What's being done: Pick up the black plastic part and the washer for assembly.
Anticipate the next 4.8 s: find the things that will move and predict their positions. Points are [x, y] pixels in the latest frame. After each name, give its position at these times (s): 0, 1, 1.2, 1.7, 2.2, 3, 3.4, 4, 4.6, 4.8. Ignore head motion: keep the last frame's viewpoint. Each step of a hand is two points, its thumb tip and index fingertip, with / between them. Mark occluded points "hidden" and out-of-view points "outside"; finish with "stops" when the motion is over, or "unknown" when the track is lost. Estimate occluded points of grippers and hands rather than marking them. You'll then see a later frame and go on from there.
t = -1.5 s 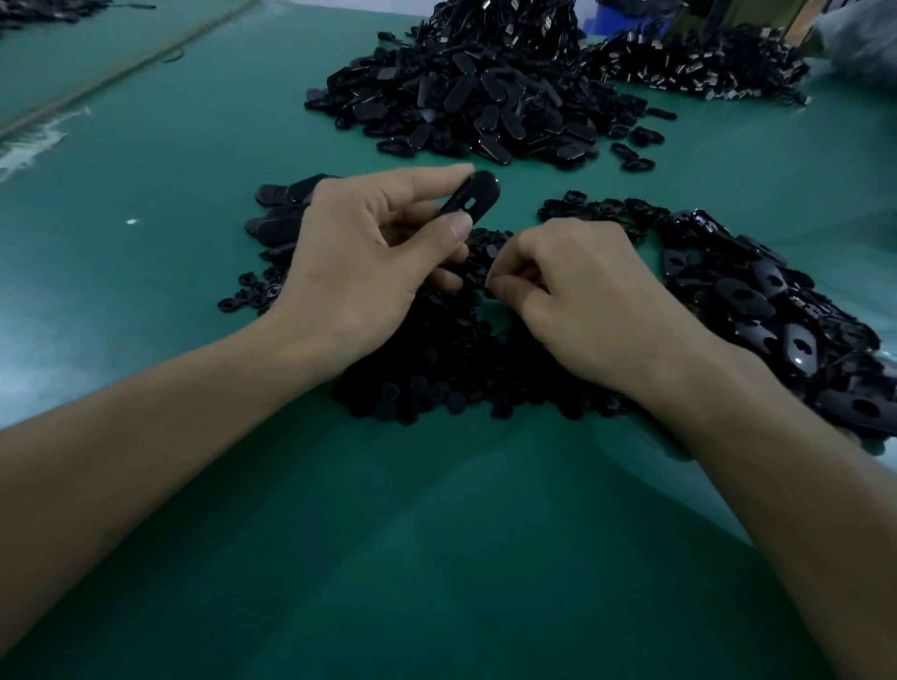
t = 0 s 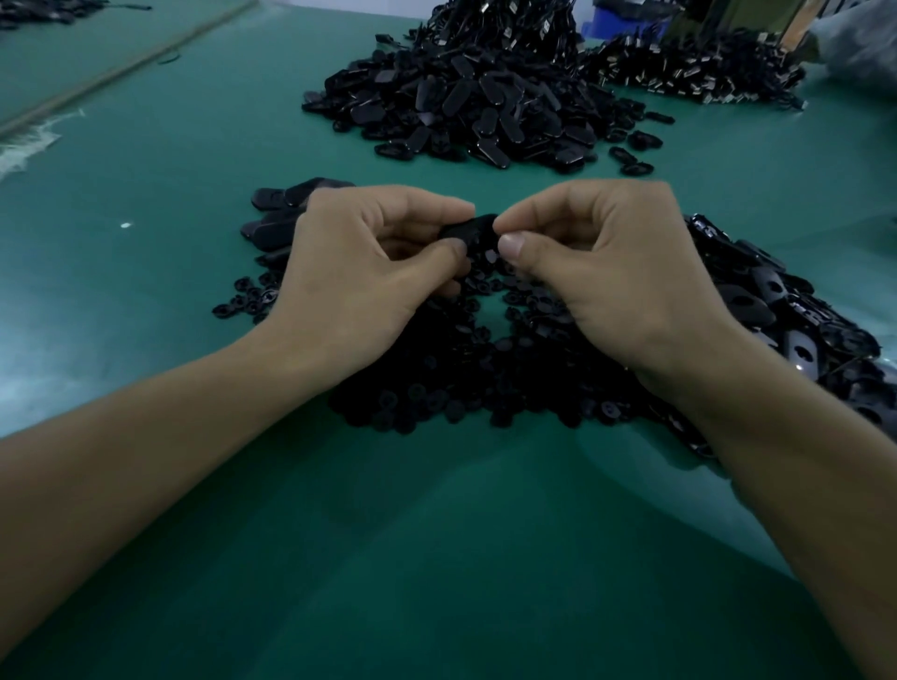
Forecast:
black oblong slotted plastic part: [471, 231] [477, 248] [464, 252] [470, 241] [473, 244] [467, 241] [396, 194] [389, 204] [394, 212] hidden
left hand: [461, 246]/[472, 211] [472, 267]/[486, 232] [473, 263]/[483, 233] [479, 257]/[482, 225] [480, 264]/[475, 231] [477, 257]/[467, 237] [399, 188]/[407, 151] [397, 211]/[378, 202] [417, 213]/[404, 181] [428, 227]/[416, 196]
right hand: [497, 241]/[493, 232] [487, 246]/[511, 233] [491, 249]/[484, 244] [487, 239]/[479, 220] [484, 255]/[489, 243] [486, 244]/[480, 240] [613, 251]/[600, 204] [606, 260]/[595, 244] [572, 256]/[591, 236] [574, 265]/[579, 261]

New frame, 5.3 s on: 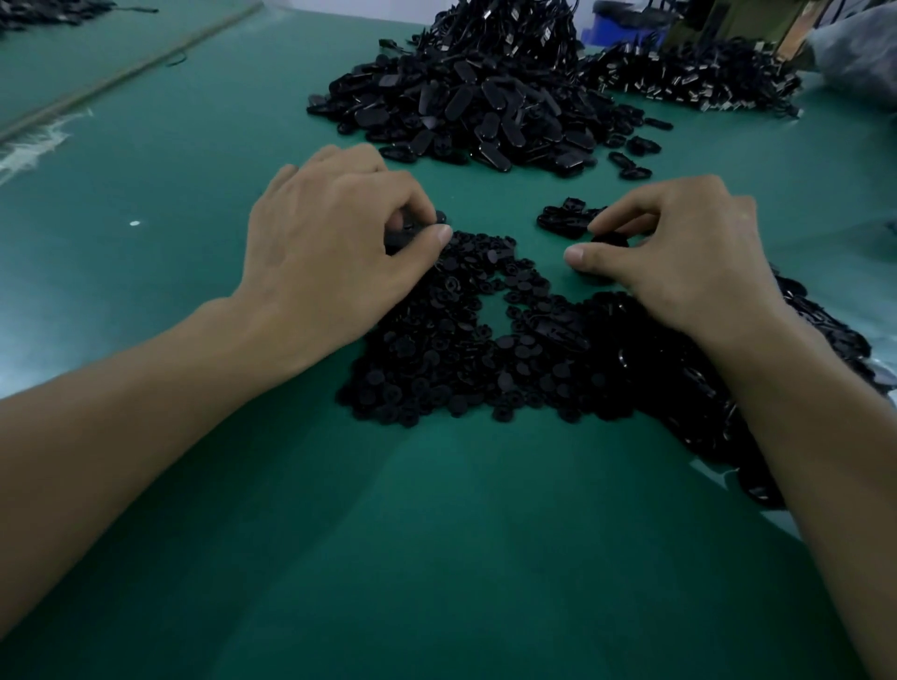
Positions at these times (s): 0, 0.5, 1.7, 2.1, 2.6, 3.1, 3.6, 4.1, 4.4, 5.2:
black oblong slotted plastic part: [607, 243] [524, 247] [452, 191] [468, 214] [468, 219] [470, 226] [475, 236] [470, 232] [472, 232] [485, 221]
small black round washer: hidden hidden hidden hidden hidden hidden [507, 253] [526, 235] [517, 232] [511, 220]
left hand: [449, 219]/[429, 222] [500, 254]/[493, 242] [463, 214]/[467, 163] [473, 237]/[470, 181] [468, 242]/[473, 166] [465, 237]/[474, 217] [469, 246]/[476, 221] [465, 246]/[468, 222] [463, 247]/[471, 222] [476, 245]/[483, 209]
right hand: [560, 246]/[586, 232] [535, 216]/[545, 199] [507, 275]/[504, 275] [508, 287]/[506, 291] [515, 274]/[486, 270] [519, 240]/[518, 217] [504, 261]/[517, 217] [511, 246]/[511, 214] [511, 242]/[506, 218] [508, 222]/[504, 208]

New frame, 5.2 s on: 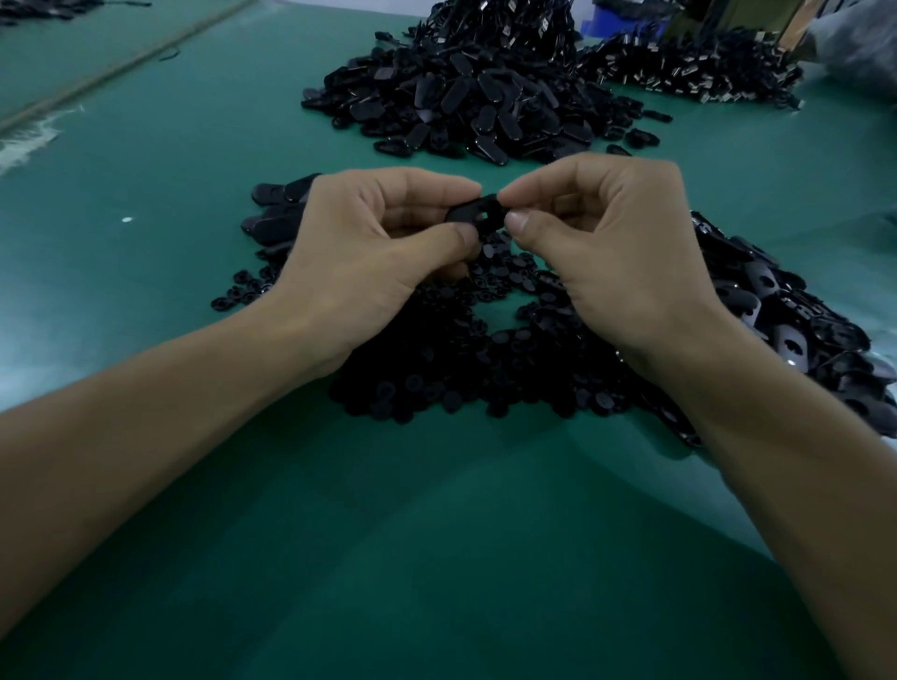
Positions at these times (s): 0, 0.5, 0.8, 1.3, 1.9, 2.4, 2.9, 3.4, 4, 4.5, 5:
black oblong slotted plastic part: [479, 215] [478, 226] [479, 229] [470, 228] [477, 237] [474, 233] [464, 234] [456, 227] [457, 230] [456, 231] [475, 242]
left hand: [470, 239]/[477, 202] [465, 251]/[480, 209] [470, 255]/[483, 211] [457, 250]/[472, 213] [469, 257]/[475, 228] [464, 257]/[472, 226] [461, 255]/[469, 232] [458, 237]/[455, 215] [457, 245]/[452, 225] [469, 247]/[459, 227] [472, 253]/[465, 223]
right hand: [502, 215]/[498, 201] [500, 244]/[514, 225] [508, 239]/[523, 219] [505, 241]/[487, 220] [487, 235]/[510, 227] [494, 229]/[508, 222] [486, 229]/[509, 238] [488, 236]/[491, 255] [477, 233]/[510, 230] [482, 255]/[490, 257] [491, 242]/[493, 223]

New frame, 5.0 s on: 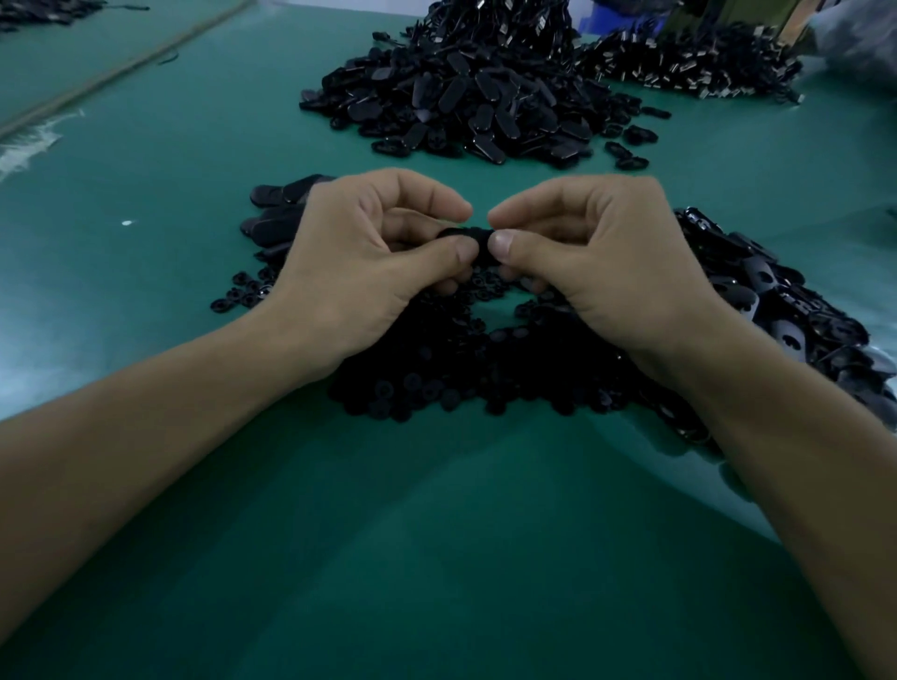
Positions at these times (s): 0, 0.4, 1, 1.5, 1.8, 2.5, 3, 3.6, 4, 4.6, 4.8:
black oblong slotted plastic part: [472, 241] [470, 240] [464, 233] [458, 221] [467, 225] [463, 228] [459, 228] [460, 238] [462, 233] [452, 232] [464, 234]
left hand: [469, 252]/[462, 223] [473, 256]/[468, 227] [463, 246]/[451, 220] [461, 244]/[451, 213] [459, 247]/[455, 215] [463, 255]/[463, 222] [465, 253]/[460, 225] [464, 251]/[474, 215] [469, 250]/[480, 212] [464, 243]/[466, 214] [465, 249]/[464, 216]
right hand: [488, 241]/[490, 222] [488, 248]/[490, 241] [478, 246]/[465, 215] [478, 228]/[466, 219] [500, 217]/[495, 206] [476, 232]/[474, 226] [475, 233]/[470, 226] [483, 243]/[472, 238] [477, 237]/[467, 222] [479, 237]/[454, 214] [481, 241]/[472, 214]

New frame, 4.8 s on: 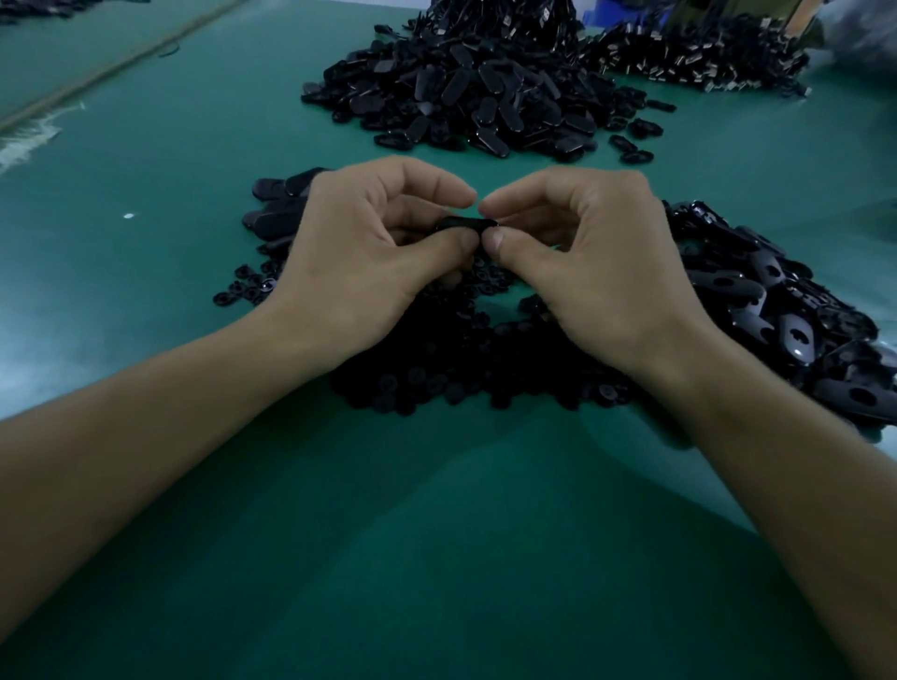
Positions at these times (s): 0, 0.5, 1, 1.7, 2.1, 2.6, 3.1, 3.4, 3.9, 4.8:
black oblong slotted plastic part: [468, 226] [471, 234] [473, 246] [406, 215] [397, 208] hidden hidden hidden hidden hidden
black oblong slotted plastic part: hidden hidden hidden [559, 209] [555, 213] [545, 230] [498, 222] [492, 219] [499, 195] [465, 188]
left hand: [470, 242]/[469, 208] [477, 253]/[473, 226] [475, 260]/[470, 241] [407, 199]/[406, 190] [385, 181]/[393, 183] [435, 185]/[432, 210] [477, 216]/[487, 193] [469, 215]/[468, 204] [477, 193]/[456, 163] [450, 207]/[457, 161]
right hand: [486, 234]/[476, 206] [481, 244]/[487, 238] [483, 251]/[485, 246] [580, 239]/[555, 189] [565, 230]/[538, 198] [557, 229]/[561, 210] [515, 223]/[499, 203] [514, 228]/[509, 215] [497, 234]/[508, 220] [480, 269]/[481, 279]

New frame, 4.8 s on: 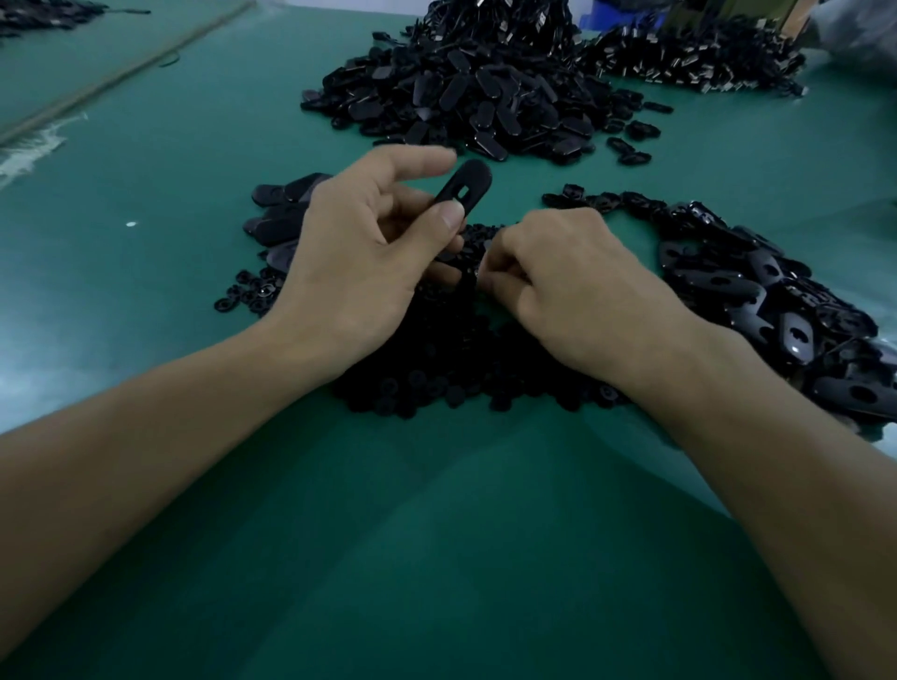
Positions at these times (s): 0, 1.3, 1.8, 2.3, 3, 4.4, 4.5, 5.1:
black oblong slotted plastic part: [462, 192] [467, 222] [473, 227] [476, 236] [476, 242] [451, 231] [449, 229] [455, 222]
left hand: [448, 211]/[454, 165] [458, 220]/[461, 197] [466, 235]/[475, 200] [473, 243]/[488, 203] [475, 246]/[496, 216] [468, 240]/[468, 204] [469, 237]/[464, 204] [466, 242]/[444, 205]
right hand: [479, 273]/[481, 282] [516, 234]/[522, 217] [496, 227]/[494, 206] [496, 234]/[525, 213] [496, 242]/[534, 221] [484, 228]/[506, 231] [490, 238]/[486, 235] [477, 218]/[472, 200]

